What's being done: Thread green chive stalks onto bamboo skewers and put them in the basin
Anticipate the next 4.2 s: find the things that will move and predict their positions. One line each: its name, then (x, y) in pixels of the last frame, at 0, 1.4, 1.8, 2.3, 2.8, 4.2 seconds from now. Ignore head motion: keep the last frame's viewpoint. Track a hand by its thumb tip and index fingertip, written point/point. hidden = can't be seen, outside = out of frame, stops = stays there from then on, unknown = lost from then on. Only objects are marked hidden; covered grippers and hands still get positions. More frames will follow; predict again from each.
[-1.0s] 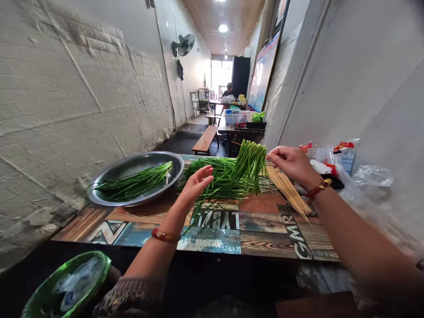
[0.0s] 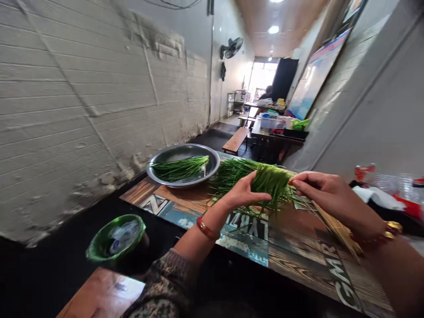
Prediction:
skewer of green chives: (270, 185) (166, 208) (168, 208) (165, 194) (159, 184) (196, 184)
skewer of green chives: (184, 167) (183, 167) (184, 165) (177, 152) (178, 142) (210, 180)
left hand: (270, 201)/(269, 176) (169, 209)/(175, 208) (173, 210)/(178, 208) (169, 196)/(177, 198) (158, 183)/(164, 182) (204, 187)/(199, 157)
right hand: (293, 183)/(289, 188) (206, 169)/(207, 172) (209, 165)/(209, 168) (208, 157)/(207, 159) (218, 151)/(216, 154) (242, 193)/(231, 192)

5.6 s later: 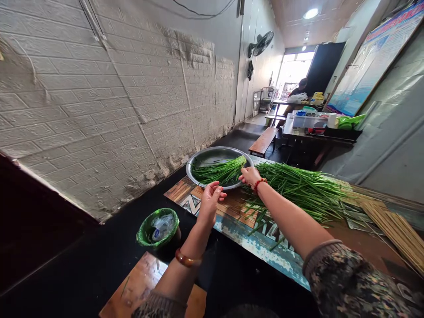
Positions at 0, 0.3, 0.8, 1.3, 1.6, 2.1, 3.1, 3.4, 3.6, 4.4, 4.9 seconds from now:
small bunch of bamboo skewers: hidden hidden hidden hidden hidden hidden (344, 200) (338, 210) (345, 210) (332, 218) (334, 196)
left hand: (221, 187)/(218, 184) (231, 190)/(229, 187) (307, 201)/(303, 201) (330, 205)/(324, 206) (324, 203)/(319, 205) (322, 201)/(317, 204) (328, 207)/(324, 205) (330, 208)/(323, 203) (318, 198)/(312, 193) (321, 218)/(311, 219) (296, 192)/(288, 197)
right hand: (237, 170)/(237, 171) (260, 173)/(257, 173) (321, 213)/(312, 209) (389, 229)/(389, 225) (377, 227)/(379, 228) (374, 218)/(373, 220) (350, 209)/(352, 215) (334, 216)/(340, 222) (330, 218)/(336, 223) (328, 223)/(327, 222) (376, 228)/(374, 229)

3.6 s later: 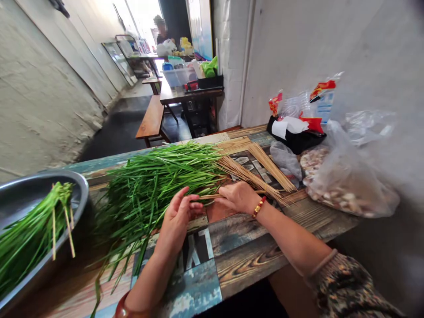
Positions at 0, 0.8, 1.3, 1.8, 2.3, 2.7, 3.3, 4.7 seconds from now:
small bunch of bamboo skewers: (213, 197) (213, 206) (192, 197) (180, 185) (234, 206) (260, 202) stops
left hand: (189, 198)/(190, 188) (207, 210)/(203, 216) (164, 208)/(161, 220) (156, 208)/(160, 218) (185, 217)/(182, 228) (183, 208)/(187, 201) (181, 206)/(187, 204) (192, 210)/(193, 211)
right hand: (215, 202)/(223, 199) (217, 206)/(218, 203) (247, 179)/(248, 178) (254, 171)/(254, 163) (201, 214)/(194, 201) (218, 203)/(216, 200) (218, 192)/(211, 184) (202, 198)/(206, 200)

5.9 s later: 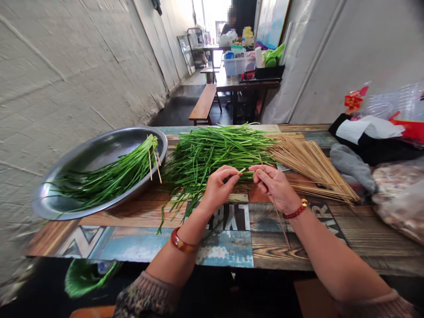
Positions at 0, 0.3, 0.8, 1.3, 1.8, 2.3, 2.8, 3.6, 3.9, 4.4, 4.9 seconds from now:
single bamboo skewer: (278, 215) (277, 219) (273, 219) (279, 212) (282, 215) (274, 224) stops
green chive stalk: (238, 173) (232, 167) (237, 168) (238, 174) (234, 170) (238, 173) (240, 174) (241, 174) (241, 174) (242, 176) (242, 178)
left hand: (240, 176)/(243, 177) (235, 172)/(237, 171) (239, 174)/(240, 176) (242, 177)/(242, 181) (237, 173)/(239, 173) (240, 175)/(240, 179) (241, 176)/(241, 180) (241, 178)/(241, 179) (241, 178)/(241, 180) (242, 179)/(242, 181) (243, 180)/(243, 185)
right hand: (255, 171)/(249, 171) (248, 177)/(241, 175) (245, 176)/(244, 178) (264, 163)/(256, 160) (269, 167)/(263, 153) (244, 186)/(235, 183) (245, 185)/(235, 180) (245, 184)/(236, 180) (245, 184)/(236, 180) (245, 184)/(239, 185) (244, 184)/(244, 192)

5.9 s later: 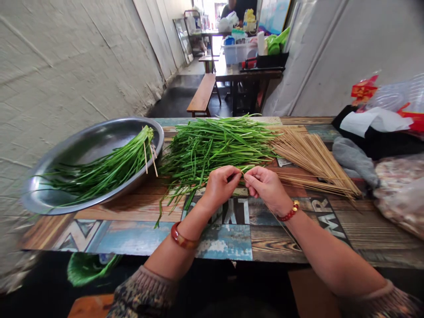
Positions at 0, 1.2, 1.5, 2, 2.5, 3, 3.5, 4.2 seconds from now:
left hand: (241, 175)/(243, 180) (238, 182)/(241, 182) (233, 172)/(234, 174) (240, 171)/(242, 170) (239, 170)/(241, 168) (239, 170)/(240, 170) (240, 171)/(240, 170) (241, 172)/(241, 174)
right hand: (243, 175)/(245, 179) (249, 180)/(246, 176) (251, 176)/(248, 171) (247, 178)/(240, 172) (247, 179)/(239, 171) (247, 180)/(238, 172) (247, 179)/(239, 171) (245, 179)/(240, 174)

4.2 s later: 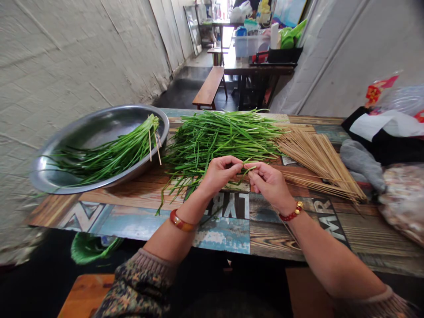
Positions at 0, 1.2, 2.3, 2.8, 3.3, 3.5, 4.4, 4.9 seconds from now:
right hand: (248, 173)/(244, 168) (248, 172)/(248, 161) (249, 174)/(242, 165) (248, 173)/(243, 167) (248, 174)/(242, 167) (248, 173)/(243, 167) (247, 173)/(248, 161) (247, 172)/(246, 163)

